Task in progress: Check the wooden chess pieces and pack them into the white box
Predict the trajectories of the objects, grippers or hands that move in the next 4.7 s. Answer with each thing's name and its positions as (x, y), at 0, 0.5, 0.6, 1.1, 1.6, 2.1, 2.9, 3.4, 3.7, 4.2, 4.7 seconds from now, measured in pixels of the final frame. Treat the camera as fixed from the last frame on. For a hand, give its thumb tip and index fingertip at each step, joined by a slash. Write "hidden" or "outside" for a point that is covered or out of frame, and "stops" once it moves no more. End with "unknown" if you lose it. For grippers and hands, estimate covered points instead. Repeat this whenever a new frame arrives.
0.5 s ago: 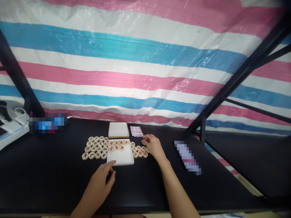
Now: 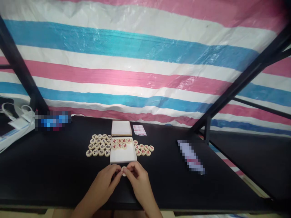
round wooden chess piece with red character: (124, 171) (122, 171) (122, 171) (122, 170) (123, 172) (122, 173) (122, 170) (123, 173) (122, 175) (123, 169) (130, 146)
left hand: (120, 172)/(123, 175) (119, 170)/(121, 174) (119, 170)/(121, 175) (118, 170)/(122, 169) (118, 174)/(122, 173) (117, 173)/(122, 174) (121, 169)/(121, 179) (119, 174)/(124, 170) (117, 176)/(122, 174) (119, 171)/(123, 173) (116, 170)/(121, 162)
right hand: (123, 169)/(125, 174) (123, 170)/(122, 168) (124, 170)/(122, 167) (126, 172)/(121, 168) (125, 173)/(121, 172) (125, 175)/(121, 173) (125, 171)/(121, 167) (125, 174)/(122, 171) (126, 175)/(121, 174) (124, 174)/(122, 165) (133, 147)/(131, 146)

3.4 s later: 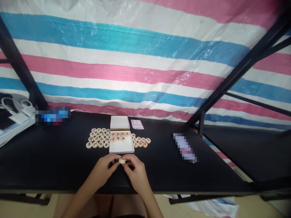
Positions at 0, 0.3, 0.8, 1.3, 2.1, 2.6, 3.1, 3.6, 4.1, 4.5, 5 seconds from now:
round wooden chess piece with red character: (122, 161) (121, 163) (121, 157) (128, 138) stops
round wooden chess piece with red character: (148, 140) (148, 140) (148, 140) (148, 140) (148, 140) (126, 159) (122, 159) (121, 161) (121, 161) (121, 159) (121, 161)
left hand: (118, 163)/(122, 159) (116, 165)/(121, 163) (118, 159)/(122, 162) (115, 160)/(120, 153) (114, 159)/(119, 152) (118, 162)/(123, 161) (118, 161)/(123, 160) (117, 164)/(122, 162) (120, 160)/(121, 165) (118, 160)/(122, 159) (117, 162)/(122, 163)
right hand: (124, 163)/(121, 160) (124, 164)/(119, 163) (123, 162)/(121, 155) (131, 140)/(130, 139) (152, 142)/(147, 140) (128, 163)/(126, 157) (123, 164)/(120, 159) (125, 164)/(124, 167) (123, 162)/(121, 160) (125, 162)/(121, 159) (125, 164)/(122, 163)

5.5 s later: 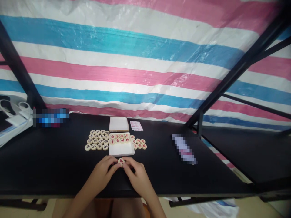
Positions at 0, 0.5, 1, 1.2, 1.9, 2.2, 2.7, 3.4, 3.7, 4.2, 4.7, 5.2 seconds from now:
round wooden chess piece with red character: (121, 162) (121, 163) (115, 146) (113, 147) stops
round wooden chess piece with red character: (133, 137) (133, 137) (133, 137) (133, 137) (133, 136) (136, 130) (120, 162) (121, 162) (121, 161) (122, 164) (121, 161) (121, 163)
left hand: (119, 164)/(120, 167) (116, 162)/(118, 169) (113, 162)/(119, 158) (114, 162)/(118, 159) (113, 162)/(118, 159) (113, 161)/(118, 159) (118, 163)/(121, 164) (117, 164)/(121, 165) (117, 164)/(121, 162) (117, 166)/(121, 164) (118, 162)/(121, 165) (117, 165)/(121, 162)
right hand: (123, 165)/(120, 160) (122, 166)/(118, 163) (119, 150)/(116, 148) (115, 151)/(113, 151) (133, 137)/(130, 137) (136, 135)/(133, 133) (122, 167)/(119, 159) (123, 163)/(120, 160) (123, 165)/(121, 161) (124, 166)/(122, 165) (122, 164)/(120, 158) (124, 167)/(122, 165)

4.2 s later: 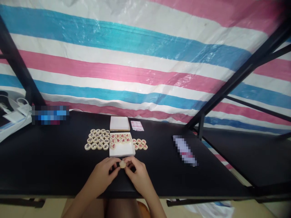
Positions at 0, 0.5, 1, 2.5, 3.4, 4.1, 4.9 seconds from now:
round wooden chess piece with red character: (122, 164) (122, 161) (122, 164) (122, 163) (118, 145) stops
round wooden chess piece with red character: (144, 142) (144, 142) (144, 142) (144, 142) (144, 142) (147, 141) (121, 164)
left hand: (118, 167)/(122, 164) (118, 162)/(122, 165) (118, 166)/(122, 162) (120, 166)/(123, 165) (113, 162)/(118, 155) (113, 161)/(117, 155) (118, 165)/(122, 166)
right hand: (124, 166)/(123, 166) (123, 165)/(120, 158) (125, 167)/(123, 166) (124, 168)/(122, 163) (120, 148)/(118, 149) (152, 145)/(145, 142) (121, 168)/(118, 163)

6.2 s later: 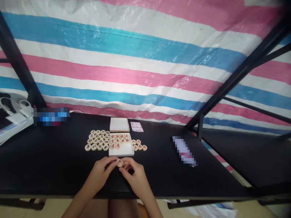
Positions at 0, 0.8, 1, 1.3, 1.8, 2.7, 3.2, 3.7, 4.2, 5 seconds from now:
round wooden chess piece with red character: (120, 163) (120, 164) (119, 166) (121, 162) (121, 160) (123, 146) stops
round wooden chess piece with red character: (138, 142) (138, 142) (138, 142) (138, 142) (138, 142) (138, 142) (146, 140) (122, 164) (120, 166) (119, 164)
left hand: (117, 162)/(121, 162) (116, 166)/(121, 166) (115, 167)/(119, 169) (117, 165)/(120, 161) (115, 162)/(120, 158) (115, 164)/(120, 160) (115, 163)/(120, 161) (118, 165)/(121, 168) (118, 164)/(121, 167) (115, 166)/(120, 166)
right hand: (120, 168)/(120, 163) (123, 166)/(121, 161) (123, 168)/(120, 166) (123, 164)/(122, 159) (123, 164)/(122, 159) (142, 141)/(138, 141) (147, 140)/(147, 139) (120, 166)/(121, 165) (120, 167)/(118, 167) (123, 167)/(119, 164)

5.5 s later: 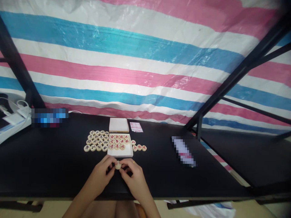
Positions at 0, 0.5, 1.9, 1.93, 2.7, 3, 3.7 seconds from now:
round wooden chess piece with red character: (118, 165) (120, 163) (131, 145) (130, 145) (127, 146) stops
round wooden chess piece with red character: (144, 148) (144, 148) hidden hidden (144, 147) (147, 148) (119, 162)
left hand: (113, 168)/(118, 168) (117, 165)/(119, 160) (114, 164)/(119, 157) (114, 164)/(119, 157) (114, 164)/(119, 159) (114, 163)/(118, 157) (115, 164)/(119, 162)
right hand: (122, 170)/(118, 165) (123, 164)/(120, 159) (133, 150)/(130, 145) (133, 149)/(130, 145) (145, 149)/(140, 145) (146, 152)/(144, 151) (122, 167)/(120, 162)

